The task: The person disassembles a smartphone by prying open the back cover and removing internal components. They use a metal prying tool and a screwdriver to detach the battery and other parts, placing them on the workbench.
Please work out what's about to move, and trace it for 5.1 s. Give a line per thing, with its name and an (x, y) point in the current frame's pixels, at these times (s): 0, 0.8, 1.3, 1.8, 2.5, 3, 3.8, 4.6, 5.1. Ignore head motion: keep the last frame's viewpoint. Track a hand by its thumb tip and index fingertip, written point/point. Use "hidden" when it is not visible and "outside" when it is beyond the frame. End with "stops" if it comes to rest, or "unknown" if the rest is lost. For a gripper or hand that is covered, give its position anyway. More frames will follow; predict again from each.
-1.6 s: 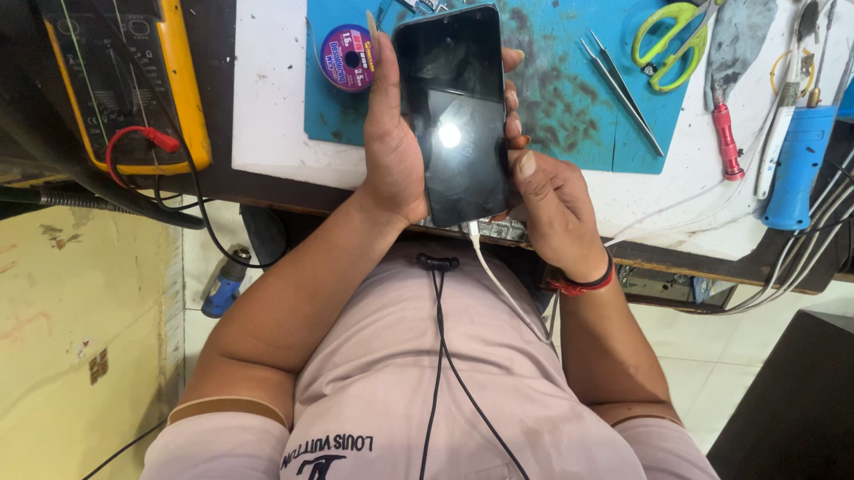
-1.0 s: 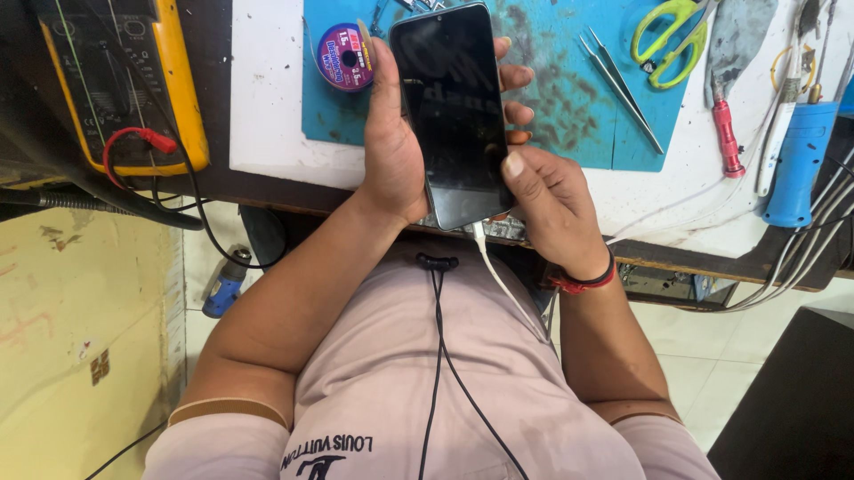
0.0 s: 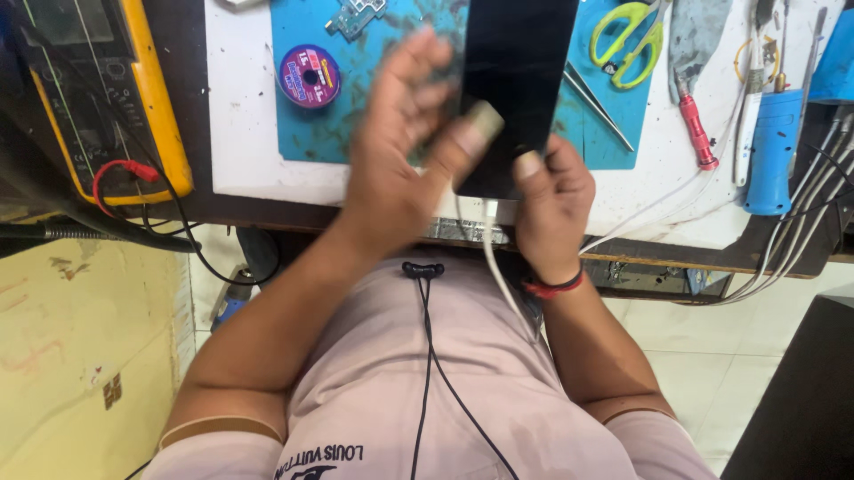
smartphone: (515, 83) (278, 54) (446, 87) (476, 221) (477, 226) (476, 226) (474, 198) (433, 146) (421, 145)
teal phone back cover: hidden (278, 54) (450, 87) hidden hidden hidden hidden hidden hidden
white charging cable: (504, 287) (463, 286) (537, 340) stops
left hand: (470, 147)/(422, 52) (256, 61)/outside (470, 184)/(398, 60) (497, 229)/(537, 149) (493, 244)/(537, 182) (491, 242)/(536, 184) (485, 234)/(529, 158) (466, 158)/(468, 152) (405, 175)/(431, 139)
right hand: (525, 157)/(516, 140) (453, 321)/(468, 266) (505, 179)/(526, 148) (520, 238)/(573, 189) (519, 243)/(568, 229) (516, 241)/(564, 231) (493, 250)/(523, 258) (516, 174)/(522, 172) (511, 164)/(512, 162)

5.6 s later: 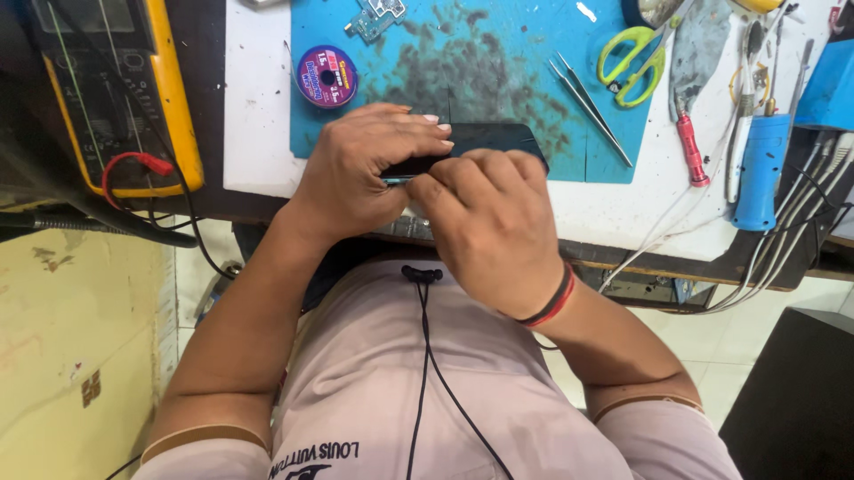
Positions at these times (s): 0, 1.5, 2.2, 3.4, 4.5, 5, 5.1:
smartphone: (447, 149) (476, 131) (454, 107) (487, 137) (506, 153) stops
left hand: (426, 174)/(441, 145) (501, 131)/(483, 91) (505, 147)/(437, 52) (520, 199)/(448, 64) (513, 216)/(487, 66) (513, 221)/(484, 74) (511, 223)/(485, 74)
right hand: (424, 201)/(417, 185) (546, 207)/(555, 182) (521, 196)/(535, 162) (542, 80)/(533, 51) (584, 93)/(562, 73) (584, 101)/(559, 74) (583, 103)/(559, 75)

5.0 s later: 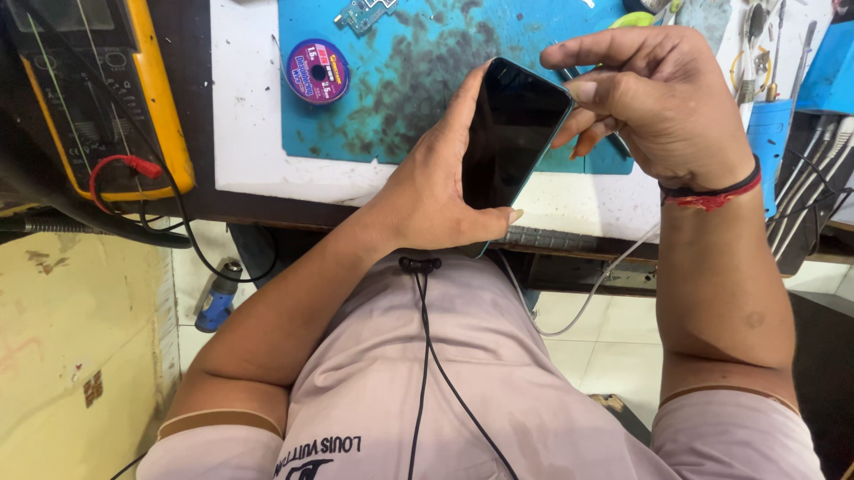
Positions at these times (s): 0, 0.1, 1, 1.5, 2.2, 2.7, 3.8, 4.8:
smartphone: (507, 147) (508, 148) (476, 94) (490, 110) (496, 107) (500, 89) (456, 91) (434, 117)
teal phone back cover: hidden hidden hidden hidden hidden hidden (484, 81) (463, 98)
metal tweezers: (587, 107) (587, 107) (617, 102) (697, 137) (728, 160) (669, 193) (636, 72) (636, 72)
left hand: (512, 215)/(479, 64) (511, 217)/(480, 64) (520, 131)/(422, 28) (519, 124)/(446, 53) (522, 127)/(454, 50) (529, 120)/(447, 39) (475, 124)/(454, 27) (407, 62)/(407, 18)
right hand: (584, 90)/(558, 61) (583, 91)/(557, 63) (631, 126)/(643, 129) (640, 110)/(642, 101) (675, 135)/(697, 113) (613, 130)/(646, 121) (496, 177)/(494, 130) (452, 185)/(504, 115)

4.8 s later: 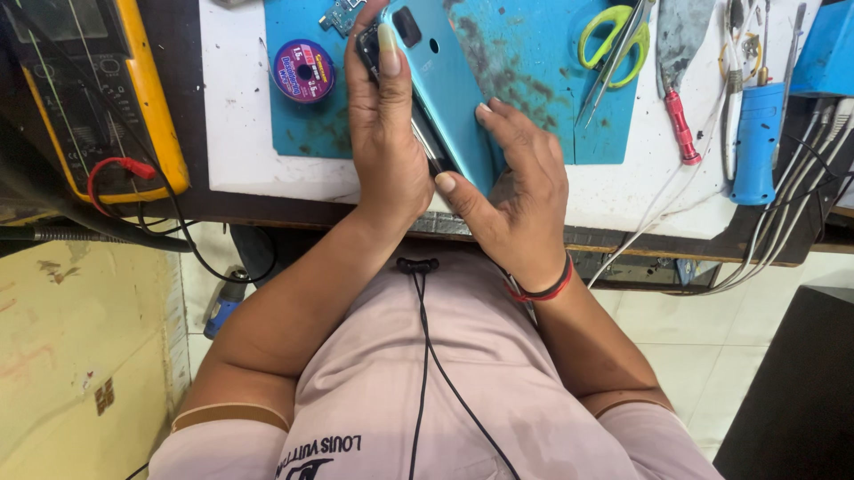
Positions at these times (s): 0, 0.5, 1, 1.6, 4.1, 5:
smartphone: (416, 113) (418, 115) (423, 109) (424, 107) (452, 99) (479, 100)
teal phone back cover: (444, 93) (450, 92) (481, 75) (545, 27) hidden hidden
red screwdriver: (679, 123) (679, 123) (679, 123) (679, 123) hidden (810, 114)
purple wire spool: (304, 71) (304, 71) (304, 71) (304, 71) (304, 71) (298, 48)
left hand: (387, 59)/(386, 16) (391, 56)/(385, 22) (378, 54)/(378, 20) (340, 62)/(380, 17) (401, 64)/(405, 15) (465, 154)/(437, 31)
right hand: (437, 181)/(486, 109) (443, 168)/(494, 101) (483, 142)/(519, 97) outside outside/(668, 7) (810, 110)/(795, 101)

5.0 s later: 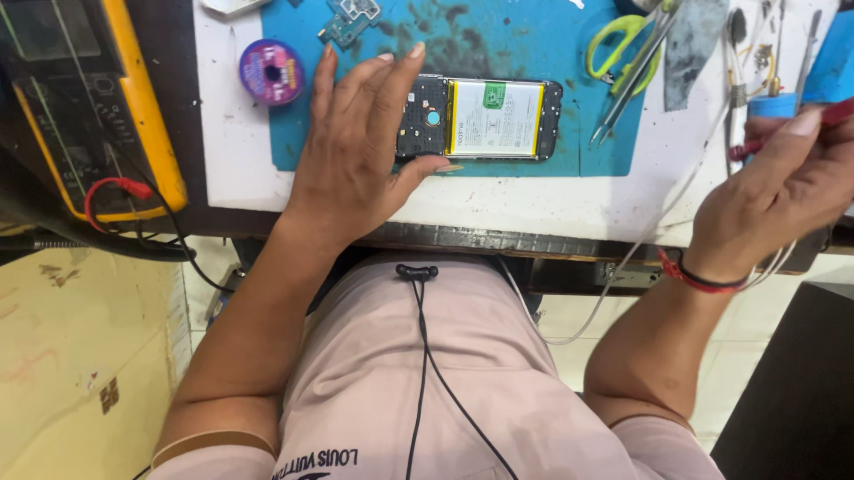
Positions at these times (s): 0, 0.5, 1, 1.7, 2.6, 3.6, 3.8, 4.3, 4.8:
red screwdriver: (790, 133) (581, 82) (508, 60) (477, 76) (447, 56) (468, 47) (464, 45) (489, 54) (452, 56)
right hand: (795, 123)/(780, 113) (578, 84)/(650, 36) (508, 66)/(570, 32) (479, 75)/(515, 40) (472, 55)/(471, 16) (481, 51)/(490, 5) (478, 47)/(480, 12) (500, 49)/outside (468, 55)/(501, 21)

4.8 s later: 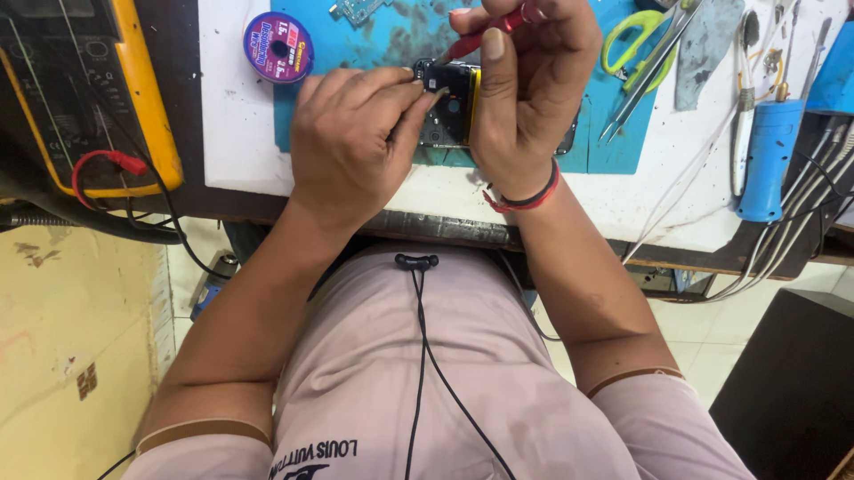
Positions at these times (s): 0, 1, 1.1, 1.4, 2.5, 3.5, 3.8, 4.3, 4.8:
red screwdriver: (491, 32) (451, 41) (449, 40) (444, 45) (500, 40) (499, 84) (497, 60) (502, 52) (506, 56)
left hand: (429, 100)/(418, 91) (432, 115)/(419, 107) (432, 110)/(420, 103) (433, 108)/(423, 99) (426, 105)/(418, 79) (435, 105)/(419, 101) (438, 103)/(414, 108) (451, 127)/(434, 116) (451, 129)/(434, 115)
right hand: (494, 37)/(535, 0) (457, 35)/outside (458, 33)/outside (455, 30)/outside (521, 49)/(568, 0) (511, 78)/(528, 49) (506, 49)/(516, 8) (509, 51)/(525, 5) (517, 52)/outside

